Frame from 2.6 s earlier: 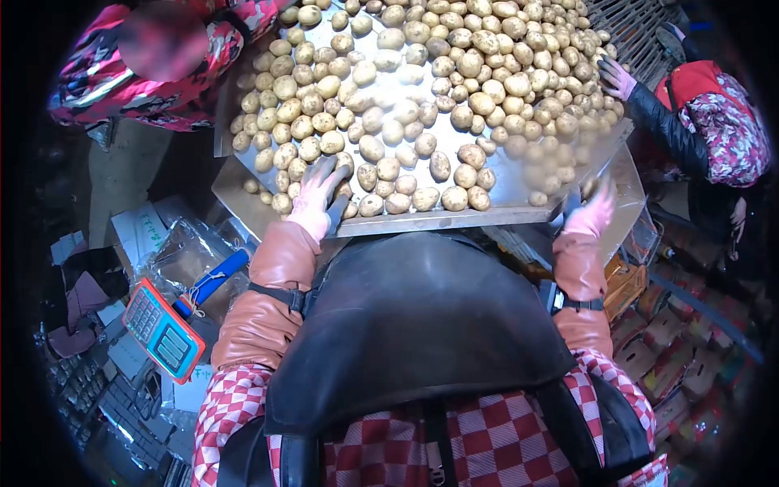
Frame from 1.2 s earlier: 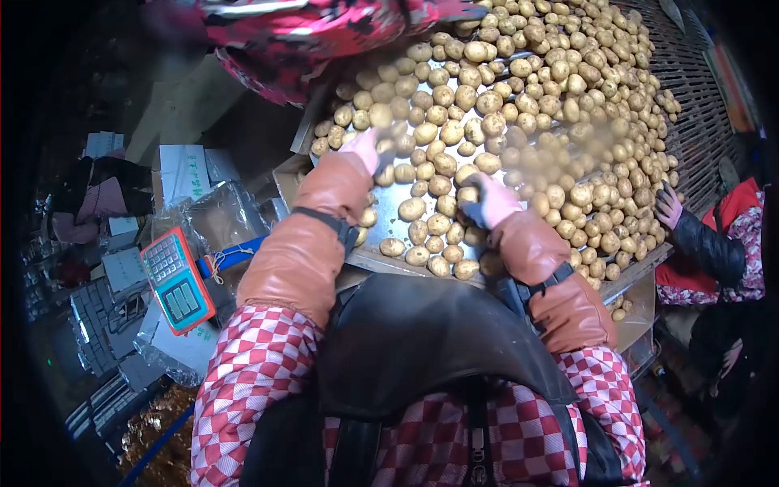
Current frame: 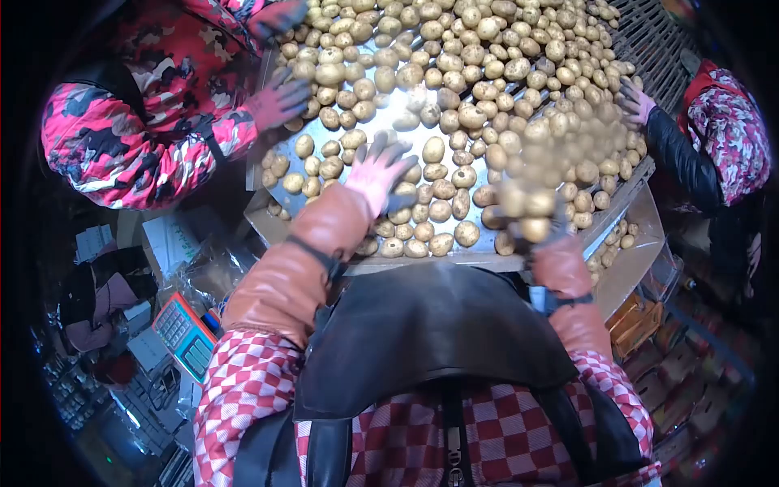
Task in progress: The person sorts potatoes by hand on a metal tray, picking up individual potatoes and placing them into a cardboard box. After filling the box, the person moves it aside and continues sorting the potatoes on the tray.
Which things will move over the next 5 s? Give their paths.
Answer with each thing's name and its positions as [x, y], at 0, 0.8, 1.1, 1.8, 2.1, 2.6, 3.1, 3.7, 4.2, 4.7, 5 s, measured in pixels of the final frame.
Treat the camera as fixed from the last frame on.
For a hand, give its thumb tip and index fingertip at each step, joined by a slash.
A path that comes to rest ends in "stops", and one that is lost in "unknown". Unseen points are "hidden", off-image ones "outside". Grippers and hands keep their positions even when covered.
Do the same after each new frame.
handful of small potatoes: hidden hidden hidden hidden [424, 187] hidden hidden [561, 260] [564, 333] hidden hidden
large yellow potato: hidden hidden hidden hidden hidden hidden hidden hidden [478, 114] [563, 289] [622, 338]
left hand: [410, 194]/[412, 153] [343, 232]/[335, 215] [354, 217]/[351, 198] [343, 163]/[337, 155] [410, 166]/[410, 147] [382, 235]/[379, 206] [355, 211]/[333, 180] [420, 180]/[415, 158] [491, 129]/[485, 114] [571, 269]/[571, 252] [484, 206]/[482, 193]
right hand: [561, 193]/[523, 189] [459, 217]/[457, 190] [404, 175]/[394, 165] [414, 180]/[412, 176] [446, 157]/[414, 161] [409, 140]/[418, 129] [473, 135]/[456, 128] [578, 242]/[564, 228] [580, 330]/[575, 319] [584, 293]/[577, 275] [620, 325]/[624, 331]

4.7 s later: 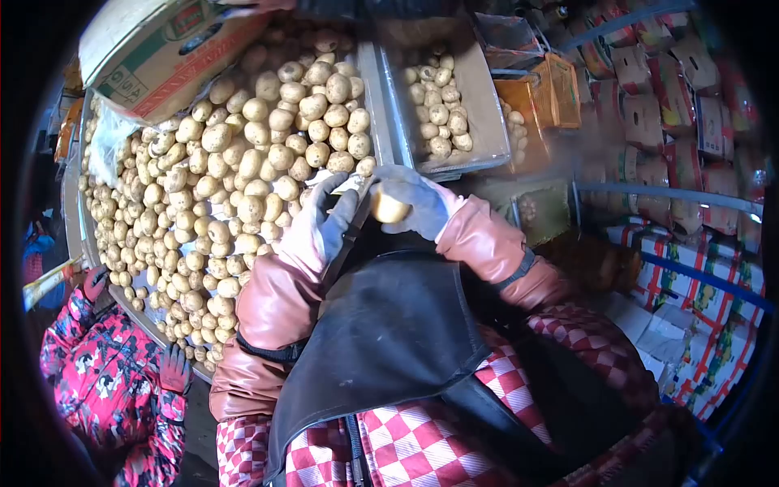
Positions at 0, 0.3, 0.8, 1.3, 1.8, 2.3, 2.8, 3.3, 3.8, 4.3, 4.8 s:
large yellow potato: [388, 203] [535, 134] hidden hidden hidden hidden hidden hidden hidden hidden hidden
left hand: [349, 198]/[344, 180] [261, 250]/[257, 242] [283, 305]/[261, 289] [281, 313]/[257, 296] [270, 312]/[252, 294] [265, 296]/[251, 283] [275, 339]/[259, 334] [226, 315]/[215, 301] [226, 307]/[213, 300] [248, 294]/[225, 279] [266, 319]/[244, 310]
right hand: [406, 181]/[388, 175] [517, 129]/[530, 125] [256, 229]/[237, 221] [212, 165]/[200, 138] [499, 102]/[487, 100] [437, 94]/[438, 80] [295, 246]/[298, 233] [280, 331]/[270, 322] [259, 275]/[265, 274] [371, 129]/[370, 110] [289, 262]/[273, 253]

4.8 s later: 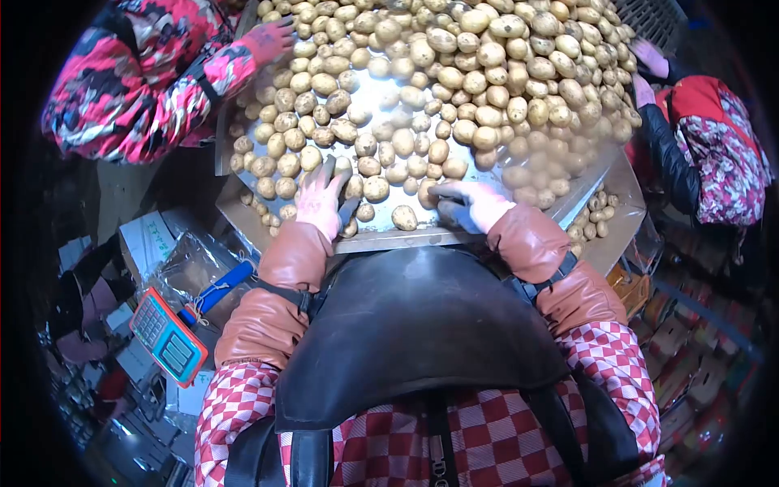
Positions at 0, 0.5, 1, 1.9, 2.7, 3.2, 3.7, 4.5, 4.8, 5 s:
handful of small potatoes: hidden hidden hidden [498, 205] [490, 180] [542, 261] hidden hidden hidden hidden
left hand: [356, 197]/[354, 170] [348, 203]/[342, 175] [398, 198]/[406, 191] [435, 151]/[437, 144] [493, 162]/[491, 147] [421, 155]/[422, 139] [371, 134]/[358, 99] [342, 216]/[342, 197] [340, 218]/[339, 190] [323, 209]/[311, 190]
right hand: [451, 197]/[445, 176] [436, 126]/[431, 119] [436, 181]/[430, 174] [515, 183]/[490, 179] [513, 171]/[483, 158] [572, 260]/[551, 245] [577, 258]/[585, 246] [582, 203]/[600, 194] [484, 174]/[486, 152] [461, 195]/[476, 176]

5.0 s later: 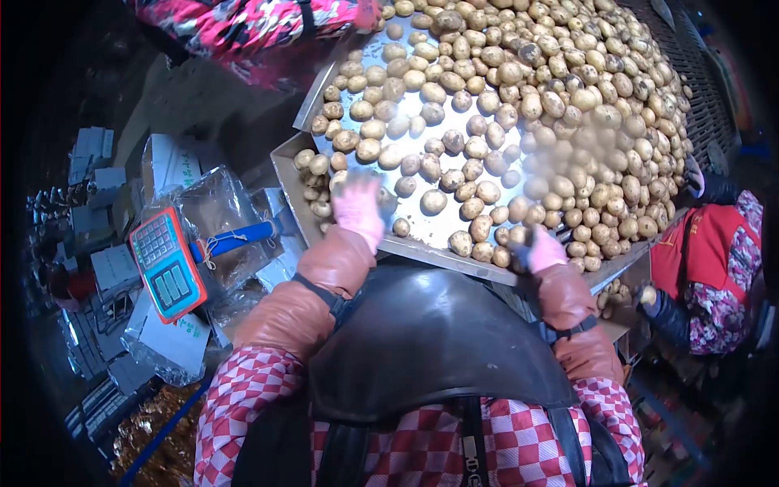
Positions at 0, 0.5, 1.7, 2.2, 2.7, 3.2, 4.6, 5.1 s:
handful of yellow potatoes: hidden hidden hidden [508, 210] [505, 217] [527, 215] hidden hidden
left hand: [393, 205]/[389, 182] [405, 212]/[420, 184] [409, 188]/[412, 166] [499, 156]/[497, 139] [400, 101]/[405, 82] [517, 138]/[517, 117] [384, 183]/[393, 165] [430, 221]/[435, 203]
right hand: [519, 241]/[534, 229] [481, 202]/[489, 162] [506, 191]/[501, 178] [504, 208]/[502, 182] [516, 220]/[518, 204] [527, 215]/[531, 183] [542, 258]/[540, 250] [494, 159]/[488, 146]

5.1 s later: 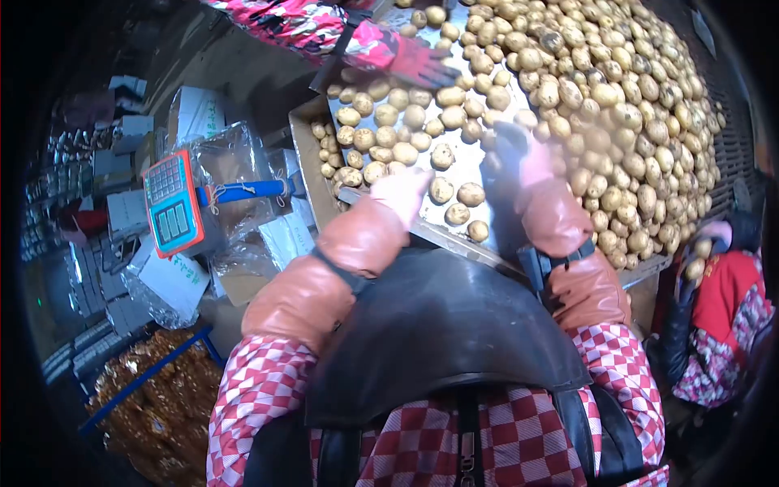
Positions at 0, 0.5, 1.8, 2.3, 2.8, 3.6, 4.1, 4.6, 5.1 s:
plastic-lined cardboard box: [326, 158] [326, 158] [326, 158] [326, 158] [326, 158] [335, 169] [337, 167] [321, 173] [351, 178]
handful of small potatoes: hidden [496, 207] [572, 308] hidden hidden hidden hidden hidden hidden
left hand: [425, 191]/[433, 175] [407, 165]/[409, 154] [440, 191]/[455, 171] [409, 200]/[417, 168] [401, 202]/[404, 174] [311, 181]/[306, 174] [308, 189]/[304, 190] [311, 202]/[314, 205] [374, 169]/[372, 156]
right hand: [500, 139]/[497, 126] [501, 174]/[485, 179] [585, 298]/[595, 284] [462, 182]/[462, 172] [449, 98]/[446, 82] [613, 337]/[607, 328] [429, 268]/[438, 259] [494, 200]/[481, 191] [498, 228]/[497, 225]

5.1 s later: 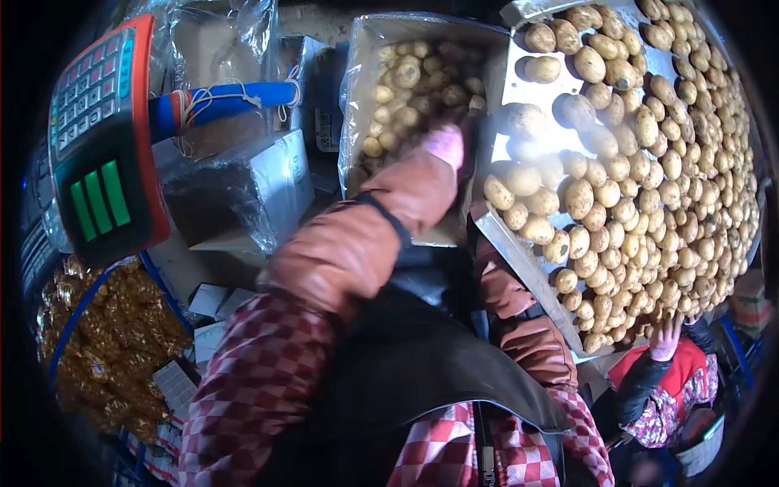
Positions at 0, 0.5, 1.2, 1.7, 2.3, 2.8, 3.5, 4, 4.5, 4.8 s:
plastic-lined cardboard box: [416, 124] [419, 125] [417, 127] [414, 118] [408, 90] [410, 111] [439, 96] stops
oval yellow potato: hidden hidden hidden hidden hidden hidden [636, 337] [561, 369] hidden hidden
left hand: [470, 138]/[471, 117] [439, 152]/[442, 130] [377, 113]/[359, 82] [335, 120]/[333, 106] [410, 163]/[426, 135] [375, 163]/[385, 148] [572, 227]/[597, 195] [570, 217]/[603, 192] [601, 300]/[624, 283] [578, 149]/[553, 91]
right hand: [591, 299]/[586, 289] [501, 280]/[500, 274] [499, 281]/[500, 276] [500, 283]/[501, 276] [504, 327]/[506, 315] [520, 322]/[524, 304] [655, 348]/[658, 320] [566, 374]/[570, 360] [532, 394]/[538, 383] [621, 322]/[625, 310]

